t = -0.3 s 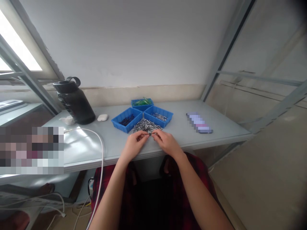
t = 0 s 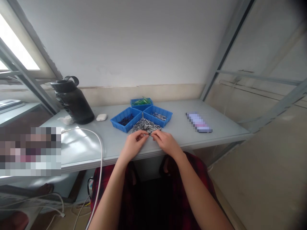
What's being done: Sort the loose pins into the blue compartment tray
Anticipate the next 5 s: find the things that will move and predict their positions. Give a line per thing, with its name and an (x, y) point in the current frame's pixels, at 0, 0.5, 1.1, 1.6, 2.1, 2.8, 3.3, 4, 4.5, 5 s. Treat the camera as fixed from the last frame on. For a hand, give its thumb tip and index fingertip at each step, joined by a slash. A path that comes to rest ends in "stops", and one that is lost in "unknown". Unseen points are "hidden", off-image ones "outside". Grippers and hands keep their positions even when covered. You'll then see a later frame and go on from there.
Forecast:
small dark pin: (150, 134) (149, 134) (149, 134) (150, 135) (150, 134) (150, 134) (150, 134) (149, 134) (130, 119) hidden
left hand: (148, 135)/(148, 135) (148, 135)/(149, 137) (148, 135)/(149, 137) (148, 136)/(149, 137) (148, 136)/(149, 136) (148, 136)/(149, 136) (148, 136)/(149, 136) (147, 135)/(148, 133) (131, 122)/(130, 121) (132, 136)/(133, 135)

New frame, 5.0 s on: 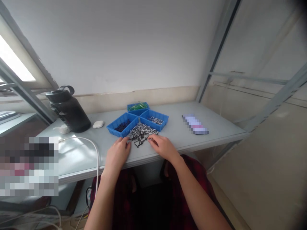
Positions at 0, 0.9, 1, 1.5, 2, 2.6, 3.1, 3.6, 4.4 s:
left hand: (129, 142)/(130, 141) (143, 140)/(145, 141) stops

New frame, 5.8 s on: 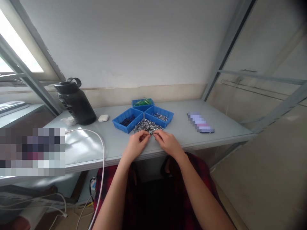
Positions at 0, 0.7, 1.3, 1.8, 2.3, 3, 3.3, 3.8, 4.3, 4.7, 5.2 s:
small dark pin: (152, 134) (152, 135) (152, 135) (152, 136) (153, 136) (153, 137) (152, 138) (152, 137) (135, 125) hidden hidden
left hand: (150, 136)/(151, 137) (150, 136)/(151, 137) (150, 136)/(151, 139) (150, 137)/(152, 138) (151, 138)/(153, 138) (153, 140)/(154, 138) (152, 140)/(154, 139) (151, 139)/(153, 137) (137, 126)/(137, 125) (140, 135)/(139, 134) (144, 134)/(146, 134)

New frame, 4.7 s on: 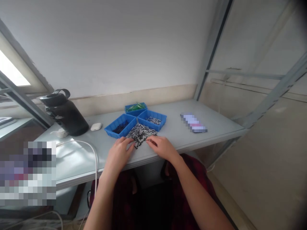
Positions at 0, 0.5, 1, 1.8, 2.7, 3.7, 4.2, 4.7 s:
small metal pin: hidden hidden (133, 139) (132, 138) (140, 142) stops
left hand: (133, 143)/(132, 141) (137, 140)/(139, 141) (132, 140)/(134, 138) (132, 139)/(132, 138) (139, 145)/(140, 144) (140, 145)/(142, 147) stops
right hand: (148, 143)/(145, 143) (148, 143)/(145, 143) (148, 143)/(145, 144) (141, 144)/(138, 144) (146, 142)/(144, 147) (144, 144)/(142, 145) stops

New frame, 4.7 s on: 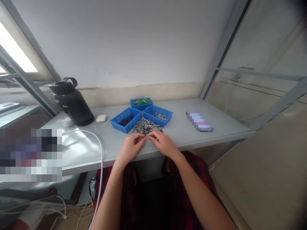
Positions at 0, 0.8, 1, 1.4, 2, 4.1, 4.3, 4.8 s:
left hand: (146, 138)/(147, 139) (145, 138)/(147, 140) (146, 138)/(147, 140) (146, 138)/(147, 140) (145, 138)/(146, 140) (127, 120)/(125, 122) (127, 121)/(125, 124) (151, 102)/(153, 101)

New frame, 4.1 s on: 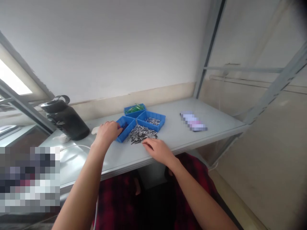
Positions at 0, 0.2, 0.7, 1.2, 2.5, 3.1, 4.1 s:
left hand: (121, 129)/(119, 132) (121, 130)/(120, 133) (141, 110)/(143, 108) (135, 141)/(136, 139) (138, 143)/(142, 145) (140, 145)/(142, 148) (139, 144)/(142, 146)

